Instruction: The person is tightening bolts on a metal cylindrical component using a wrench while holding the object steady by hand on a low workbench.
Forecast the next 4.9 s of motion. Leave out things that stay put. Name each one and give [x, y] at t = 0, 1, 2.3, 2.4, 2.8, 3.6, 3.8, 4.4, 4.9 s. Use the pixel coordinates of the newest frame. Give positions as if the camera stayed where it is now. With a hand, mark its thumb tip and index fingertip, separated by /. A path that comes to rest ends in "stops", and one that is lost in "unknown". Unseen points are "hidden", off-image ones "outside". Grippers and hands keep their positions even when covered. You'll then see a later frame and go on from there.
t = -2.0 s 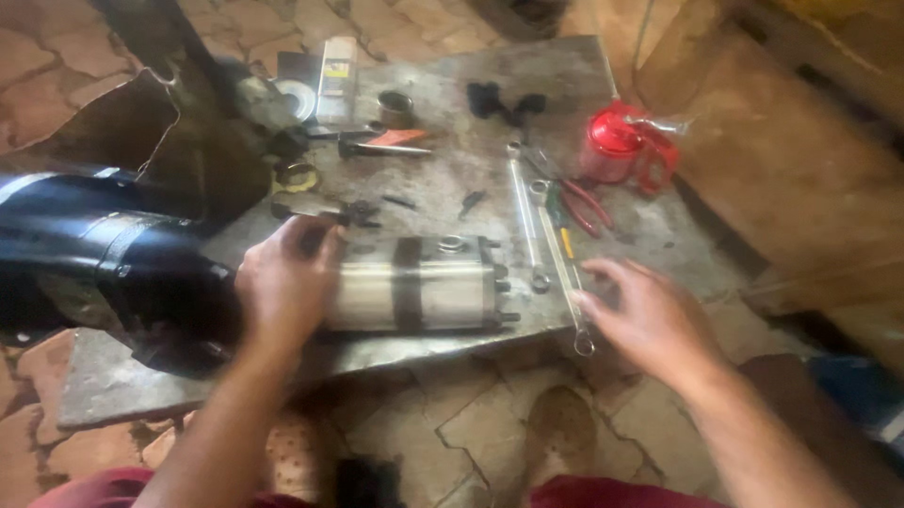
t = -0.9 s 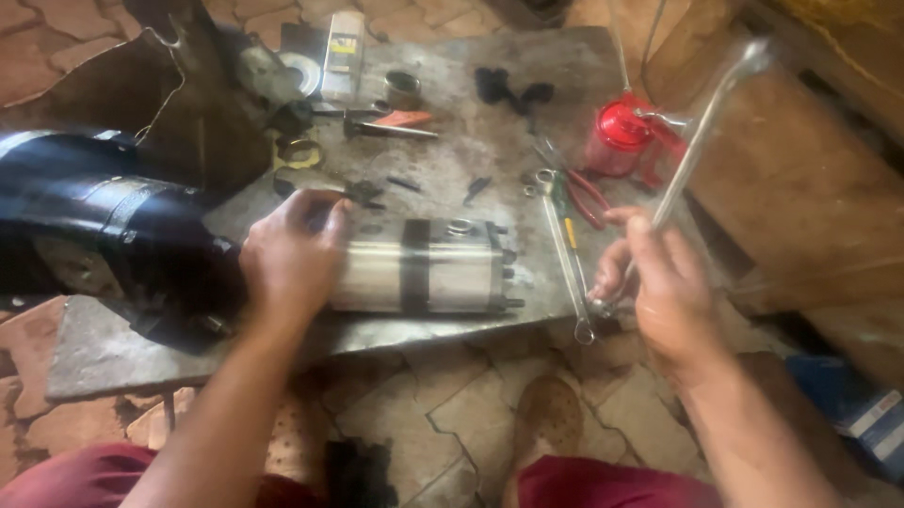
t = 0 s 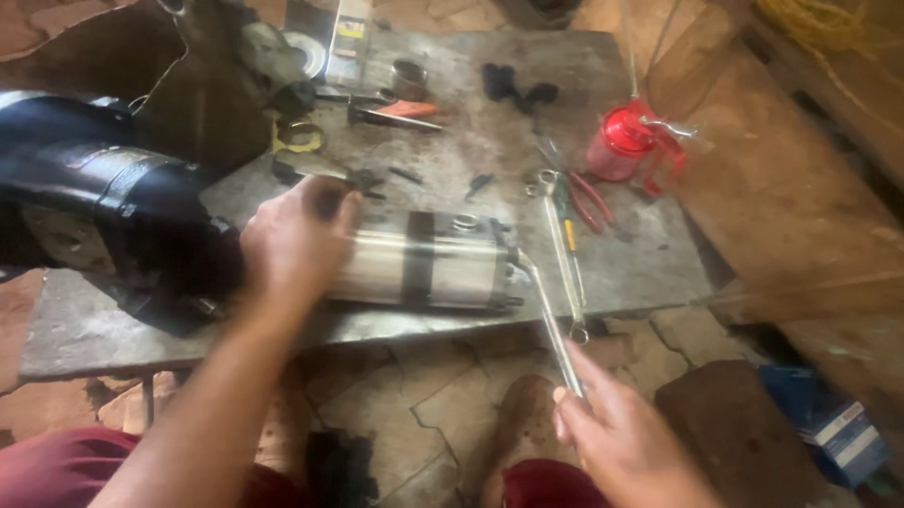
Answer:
silver cylindrical pump with gear end: [398, 258] [398, 258] [398, 258] [398, 258] [392, 268] [394, 263] [391, 261] [402, 228] [397, 238]
long offset ring wrench: [564, 257] [564, 257] [630, 169] [622, 173] [626, 174] [647, 276] [635, 250] [553, 335] [518, 378]
shorter ring wrench: [558, 346] [616, 244] hidden hidden [615, 252] stops
left hand: [357, 199]/[338, 188] [359, 199]/[343, 193] [358, 201]/[342, 198] [372, 194]/[341, 180] [467, 329]/[457, 224] [434, 321]/[464, 230] [446, 320]/[483, 209] [453, 285]/[463, 183] [434, 307]/[471, 217]
right hand: [559, 394]/[565, 335] [584, 293]/[598, 270] [559, 210]/[555, 218] [551, 217]/[551, 221] [570, 199]/[555, 221] [567, 273]/[550, 291] [564, 262]/[552, 272] [529, 294]/[526, 269] [502, 352]/[508, 346]

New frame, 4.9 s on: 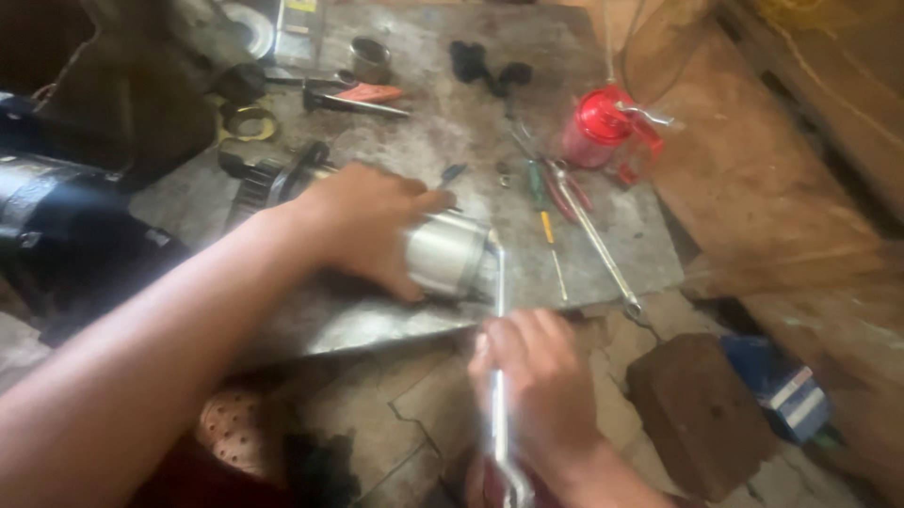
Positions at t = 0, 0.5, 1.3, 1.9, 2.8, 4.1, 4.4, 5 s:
long offset ring wrench: [499, 370] [563, 345] [606, 174] [597, 151] [587, 206] [464, 368] [561, 253] [581, 181]
right hand: [483, 345]/[489, 339] [532, 299]/[527, 311] [595, 163]/[574, 191] [562, 158]/[547, 188] [539, 216]/[504, 247] [451, 323]/[465, 305] [501, 256]/[506, 267] [525, 202]/[514, 227]

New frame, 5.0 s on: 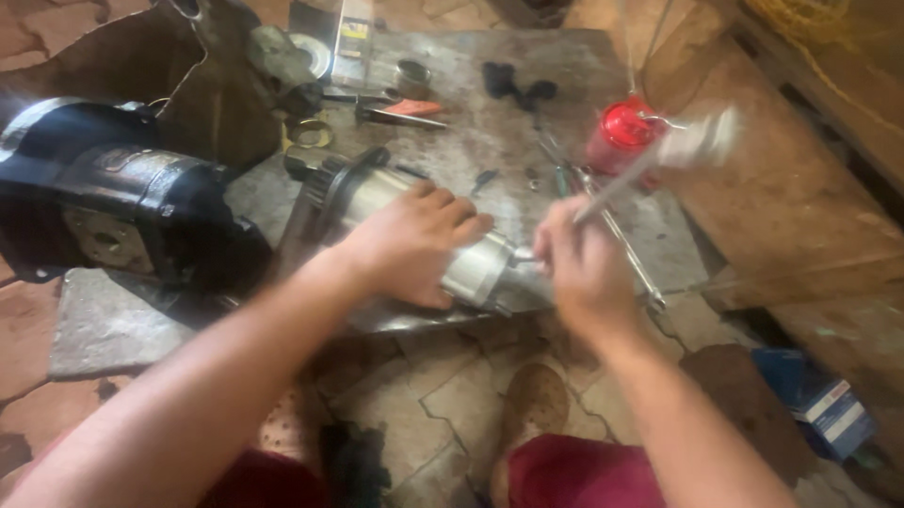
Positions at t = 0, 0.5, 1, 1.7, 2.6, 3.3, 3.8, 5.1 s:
long offset ring wrench: [607, 193] [586, 276] [622, 179] [501, 364] [618, 174] [585, 280] [610, 186] [597, 196]
right hand: [555, 212]/[545, 236] [541, 264]/[535, 279] [593, 183]/[571, 211] [492, 327]/[510, 318] [585, 177]/[564, 207] [540, 267]/[544, 273] [594, 178]/[574, 201] [590, 178]/[570, 202]

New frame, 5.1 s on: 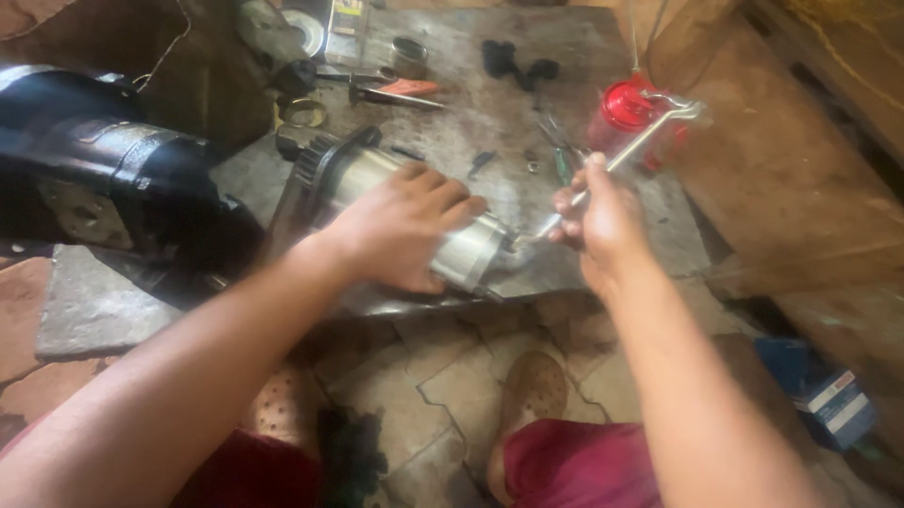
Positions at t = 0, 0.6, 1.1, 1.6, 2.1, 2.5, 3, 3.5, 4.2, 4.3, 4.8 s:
long offset ring wrench: [605, 174] [607, 165] [519, 356] [623, 165] [603, 166] [601, 163] [530, 324] [587, 263] [621, 160] [620, 159] [505, 330]
right hand: [598, 155]/[576, 181] [597, 148]/[576, 174] [500, 313]/[520, 302] [609, 159]/[587, 183] [595, 152]/[575, 178] [594, 154]/[574, 180] [496, 299]/[508, 286] [539, 252]/[540, 264] [614, 146]/[593, 173] [611, 149]/[591, 175] [515, 269]/[496, 297]

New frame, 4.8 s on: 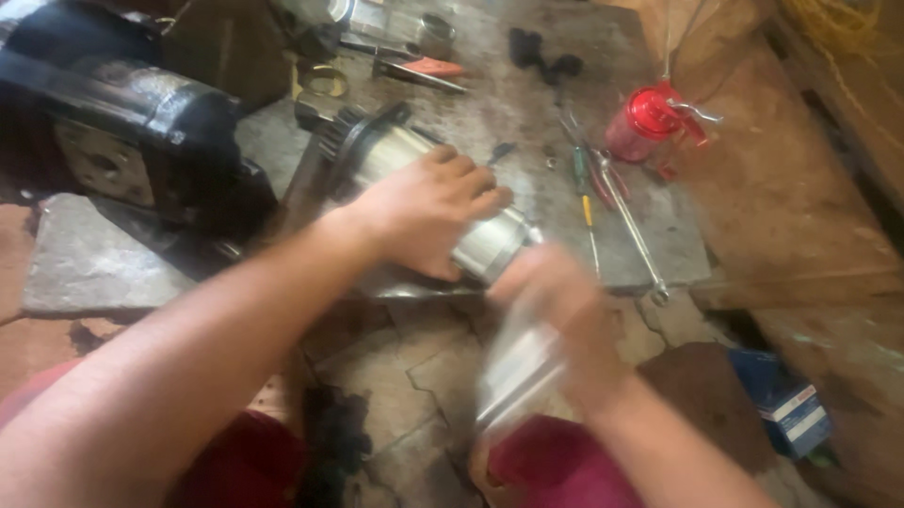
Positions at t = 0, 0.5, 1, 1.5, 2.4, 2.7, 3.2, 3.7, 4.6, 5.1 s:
long offset ring wrench: [523, 325] [548, 323] [666, 173] [533, 323] [674, 176] [659, 170] [504, 353] [681, 235] [629, 183] [629, 168]
right hand: [542, 266]/[515, 291] [518, 295]/[530, 289] [656, 163]/[625, 187] [525, 296]/[530, 306] [659, 166]/[624, 193] [662, 152]/[628, 177] [484, 359]/[499, 352] [649, 223]/[616, 242] [644, 155]/[617, 174] [639, 144]/[613, 164]

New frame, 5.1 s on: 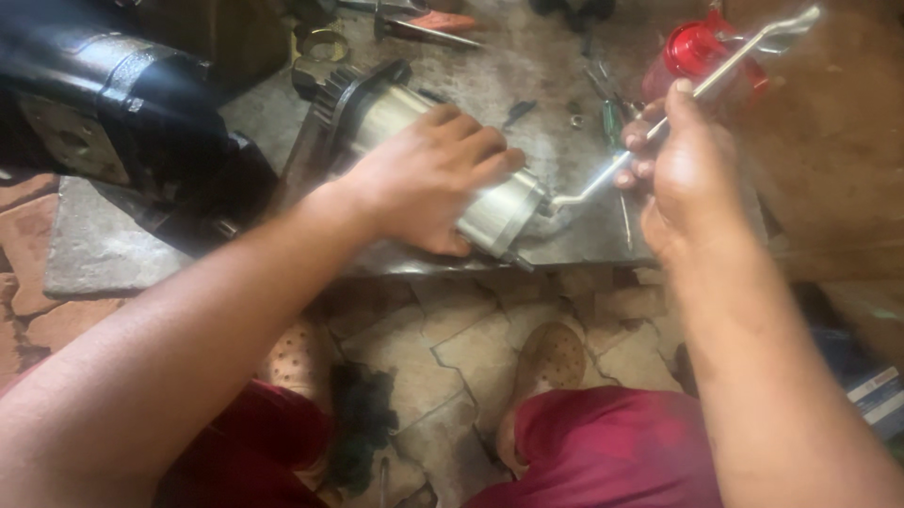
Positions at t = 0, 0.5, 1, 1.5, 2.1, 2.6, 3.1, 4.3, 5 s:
long offset ring wrench: [671, 117] [518, 335] [714, 216] [664, 167] [634, 228] [468, 285] [458, 354] [457, 358] [655, 155]
left hand: [465, 245]/[518, 153] [464, 239]/[519, 157] [467, 240]/[521, 153] [468, 237]/[521, 152] [466, 238]/[518, 146] [457, 243]/[519, 154] [474, 235]/[514, 155] [474, 229]/[516, 150] [463, 230]/[519, 152]
right hand: [684, 87]/[651, 113] [497, 345]/[513, 337] [700, 205]/[656, 234] [636, 159]/[608, 194] [565, 262]/[563, 231] [424, 385]/[418, 406] [376, 473]/[400, 448] [436, 348]/[449, 345] [630, 121]/[637, 186]

